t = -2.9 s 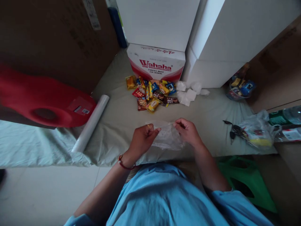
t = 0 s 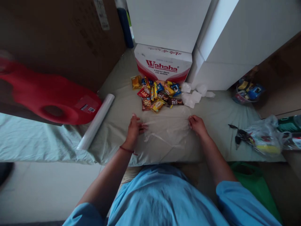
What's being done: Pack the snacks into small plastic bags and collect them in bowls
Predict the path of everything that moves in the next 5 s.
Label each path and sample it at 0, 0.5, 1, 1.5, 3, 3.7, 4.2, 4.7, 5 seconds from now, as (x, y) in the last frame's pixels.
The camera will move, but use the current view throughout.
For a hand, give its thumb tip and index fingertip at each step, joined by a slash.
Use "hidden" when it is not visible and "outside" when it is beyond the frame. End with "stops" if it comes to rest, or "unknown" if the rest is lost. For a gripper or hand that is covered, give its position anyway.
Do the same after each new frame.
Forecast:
clear plastic bag: (167, 128) (169, 130) (169, 136) (170, 135) (169, 140) stops
dark brown snack packet: (164, 97) (164, 97) (164, 97) (164, 97) (161, 96) (163, 131) (164, 131) (170, 132) (172, 131)
right hand: (188, 116)/(189, 121) (190, 116)/(190, 119) (188, 118)/(187, 121) (191, 121)/(190, 124) (162, 99)/(162, 93) (167, 137)/(162, 126) (168, 136)/(163, 127) (176, 140)/(171, 129) (183, 156)/(181, 152)

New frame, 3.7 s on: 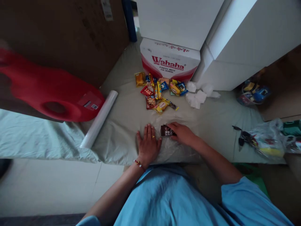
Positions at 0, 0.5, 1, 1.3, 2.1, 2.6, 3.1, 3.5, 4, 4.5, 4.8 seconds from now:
clear plastic bag: (174, 141) (174, 141) (174, 141) (174, 140) (174, 127) (176, 127) (173, 129) (172, 129) (168, 129) (176, 126) (179, 127)
dark brown snack packet: (168, 131) (169, 131) (175, 131) (176, 131) (176, 131) (177, 130) (173, 131) (172, 130) (170, 129) (175, 128) (179, 128)
left hand: (160, 138)/(155, 127) (160, 138)/(154, 126) (156, 136)/(152, 126) (152, 141)/(160, 136) (153, 127)/(152, 131) (161, 132)/(171, 127) (162, 134)/(167, 131) (164, 127)/(164, 118) (159, 132)/(155, 128) (175, 133)/(175, 132) (176, 131)/(178, 130)
right hand: (172, 137)/(166, 126) (173, 136)/(168, 126) (181, 140)/(177, 129) (188, 157)/(185, 152) (189, 121)/(189, 123) (176, 116)/(173, 112) (182, 134)/(174, 136) (180, 134)/(172, 136) (178, 133)/(172, 134) (177, 134)/(173, 136) (186, 127)/(183, 124)

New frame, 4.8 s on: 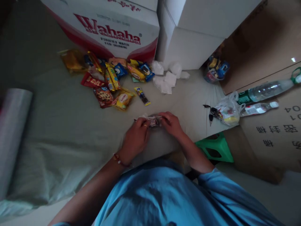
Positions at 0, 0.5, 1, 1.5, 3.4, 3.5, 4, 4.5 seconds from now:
clear plastic bag: (152, 121) (156, 120) (140, 122) (142, 112) hidden hidden hidden hidden
dark brown snack packet: (153, 121) (158, 121) (141, 123) (144, 114) hidden hidden hidden hidden
clear plastic bag: (166, 89) (166, 89) (166, 89) (166, 89) (166, 89) (166, 89) (166, 89) (167, 96)
left hand: (148, 128)/(151, 125) (150, 124)/(152, 121) (138, 124)/(139, 116) (134, 115)/(134, 109) (144, 125)/(147, 126) (145, 125)/(147, 126) (139, 117)/(139, 126) (143, 121)/(142, 122)
right hand: (160, 119)/(156, 116) (162, 116)/(162, 117) (139, 128)/(140, 116) (148, 119)/(146, 112) (224, 58)/(229, 55) (221, 63)/(224, 59) (202, 68)/(198, 72) (164, 94)/(165, 97)

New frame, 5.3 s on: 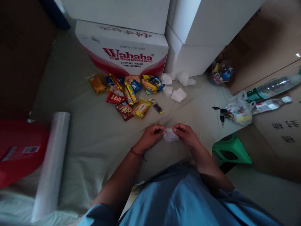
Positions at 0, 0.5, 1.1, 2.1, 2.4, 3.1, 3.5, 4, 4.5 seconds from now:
clear plastic bag: (170, 134) (166, 128) (166, 131) (168, 127) (162, 127) (166, 133) (161, 121) (169, 131) (171, 132)
left hand: (167, 133)/(166, 130) (166, 129)/(162, 129) (160, 129)/(159, 124) (161, 129)/(160, 126) unknown
right hand: (174, 129)/(172, 131) (171, 126)/(170, 127) (173, 132)/(173, 133) (166, 129)/(167, 129) (172, 128)/(173, 133) (180, 133)/(180, 133) (160, 130)/(159, 131) (169, 127)/(170, 129) (178, 122)/(176, 122)

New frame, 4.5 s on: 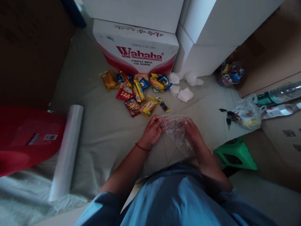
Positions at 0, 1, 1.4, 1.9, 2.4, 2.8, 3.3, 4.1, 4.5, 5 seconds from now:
clear plastic bag: (176, 131) (176, 131) (176, 125) (176, 134) (185, 132) (179, 144) (185, 138) (172, 132) (173, 131) (177, 133)
left hand: (163, 118)/(159, 121) (172, 134)/(169, 135) (172, 135)/(167, 133) (162, 116)/(164, 118) (158, 114)/(166, 119) (167, 123)/(163, 116) (161, 119)/(162, 118) (166, 120)/(162, 121) (166, 119)/(164, 118) (172, 124)/(171, 125)
right hand: (184, 122)/(181, 121) (183, 119)/(183, 121) (182, 130)/(181, 130) (187, 141)/(183, 139) (194, 144)/(189, 140) (187, 153)/(180, 149) (196, 146)/(192, 139) (180, 128)/(178, 121) (176, 132)/(171, 128) (180, 131)/(177, 127)

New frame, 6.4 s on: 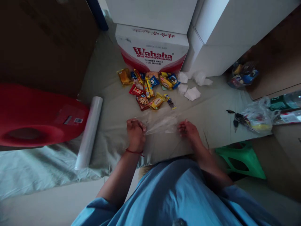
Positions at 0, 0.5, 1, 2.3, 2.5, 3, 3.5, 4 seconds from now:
clear plastic bag: (162, 127) (156, 124) (162, 125) (173, 135) (177, 134) (176, 132) (172, 137) (168, 143)
yellow cake packet: (157, 102) (157, 102) (157, 102) (157, 102) (157, 102) (157, 102) (162, 91) (178, 138)
left hand: (137, 117)/(136, 121) (132, 122)/(126, 122) (157, 124)/(156, 129) (157, 138)/(155, 137) (156, 133)/(163, 128) (150, 141)/(148, 138) unknown
right hand: (184, 118)/(179, 124) (172, 121)/(173, 125) (167, 135)/(168, 138) (189, 131)/(187, 124) (188, 122)/(184, 117) (178, 101)/(175, 99) (166, 98)/(162, 88) (183, 137)/(173, 135)

